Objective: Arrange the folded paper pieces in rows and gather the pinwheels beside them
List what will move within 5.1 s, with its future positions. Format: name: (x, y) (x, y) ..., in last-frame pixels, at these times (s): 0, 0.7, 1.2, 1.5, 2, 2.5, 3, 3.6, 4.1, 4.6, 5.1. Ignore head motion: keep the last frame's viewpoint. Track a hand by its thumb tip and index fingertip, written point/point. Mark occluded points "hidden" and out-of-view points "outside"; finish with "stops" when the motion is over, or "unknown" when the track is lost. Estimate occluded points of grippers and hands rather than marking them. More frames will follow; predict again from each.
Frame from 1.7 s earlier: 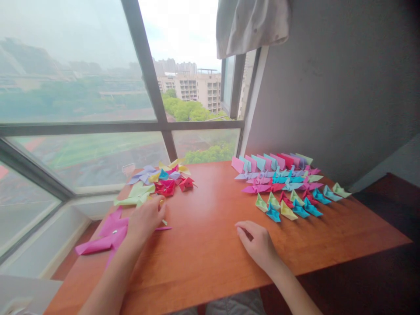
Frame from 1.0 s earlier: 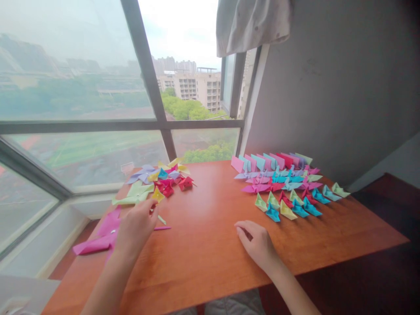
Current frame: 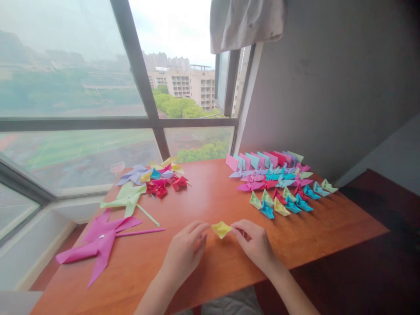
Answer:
yellow paper boat: (221, 229) (322, 200) (315, 203) stops
red paper boat: (161, 191) (161, 191) (161, 191) (161, 191) (161, 191) (161, 191) (161, 191) (166, 195) (169, 197) stops
left hand: (204, 235)/(212, 231) (203, 237)/(208, 236) (203, 237)/(208, 237) (203, 238)/(209, 238) (203, 238)/(209, 237) (197, 229)/(203, 226) (159, 197)/(159, 194) (161, 200)/(162, 198) (164, 203)/(166, 201) stops
right hand: (235, 231)/(231, 231) (335, 207)/(334, 207) (325, 209)/(324, 208) (324, 208)/(323, 207) (326, 208)/(325, 207) (260, 216)/(255, 213) (247, 226)/(241, 224) (258, 217)/(256, 208) (260, 223)/(258, 213) (272, 227)/(269, 222) (267, 220)/(271, 216)

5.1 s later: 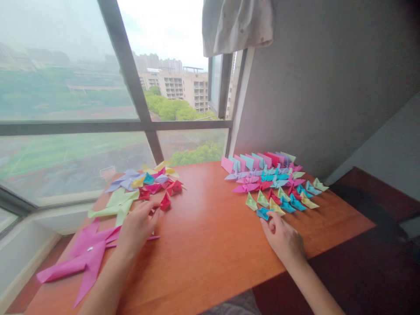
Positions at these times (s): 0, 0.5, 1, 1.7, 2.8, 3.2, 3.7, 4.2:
right hand: (263, 221)/(267, 217) (276, 214)/(272, 208) (269, 213)/(265, 211) (279, 214)/(278, 218) (268, 209)/(267, 212) (268, 211)/(267, 213) (273, 218)/(269, 218) (269, 224)/(266, 225)

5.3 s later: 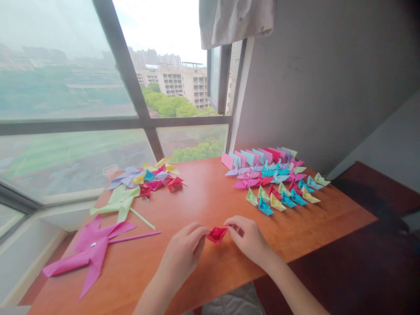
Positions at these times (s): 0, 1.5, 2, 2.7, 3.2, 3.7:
red paper boat: (217, 234) hidden hidden (321, 196) stops
left hand: (205, 236)/(212, 238) (204, 239)/(210, 239) (204, 239)/(210, 239) (180, 216)/(184, 212) (173, 185)/(172, 184) (175, 189)/(178, 189)

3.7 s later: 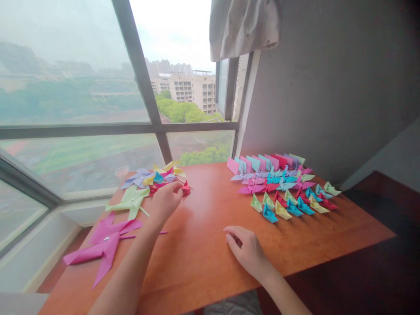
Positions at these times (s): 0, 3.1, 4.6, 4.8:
red paper boat: (181, 186) (329, 199) (334, 203) (334, 203)
red paper boat: (186, 189) (186, 189) (217, 232) (217, 230)
left hand: (182, 191)/(185, 191) (203, 234)/(208, 234) (207, 231)/(215, 235) (205, 230)/(214, 228)
right hand: (230, 236)/(223, 233) (317, 197)/(316, 191) (228, 234)/(224, 231) (230, 235)/(226, 234)

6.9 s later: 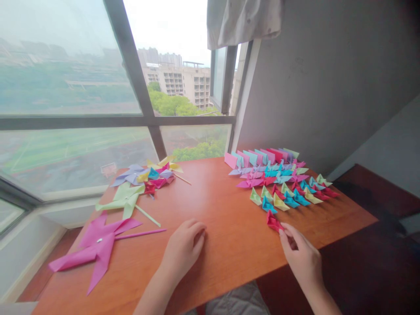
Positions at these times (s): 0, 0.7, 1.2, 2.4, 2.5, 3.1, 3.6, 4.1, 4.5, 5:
red paper boat: (150, 188) (148, 192) (151, 189) (236, 227) (257, 219) (285, 219) stops
left hand: (201, 234)/(207, 234) (156, 192)/(156, 194) (144, 194)/(148, 192) (201, 238)/(208, 236) (201, 238)/(208, 237) (201, 238)/(208, 239) (201, 238)/(207, 240) (201, 238)/(207, 240) (202, 238)/(208, 240) (163, 195)/(166, 190)
right hand: (283, 233)/(282, 227) (235, 235)/(230, 233) (237, 234)/(231, 233) (253, 236)/(250, 235) (272, 230)/(271, 229) (296, 226)/(296, 223) (297, 226)/(296, 224) (295, 226)/(297, 221) (296, 227)/(297, 221) (232, 236)/(228, 233)

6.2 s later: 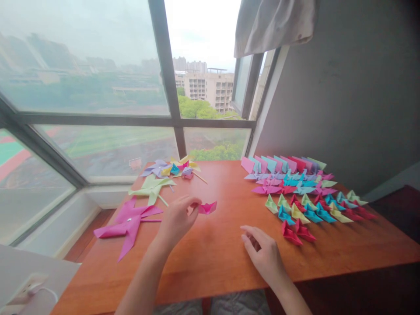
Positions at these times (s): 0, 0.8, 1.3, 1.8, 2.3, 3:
magenta paper boat: (207, 207) (229, 241) (324, 224) (317, 230) stops
left hand: (196, 206)/(201, 206) (215, 240)/(221, 234) (217, 243)/(223, 241) (216, 242)/(222, 239) (215, 242)/(222, 239) (189, 190)/(192, 186)
right hand: (246, 237)/(240, 232) (242, 244)/(238, 246) (339, 237)/(338, 234) (332, 240)/(330, 237) (328, 238)/(328, 235) (252, 237)/(246, 232)

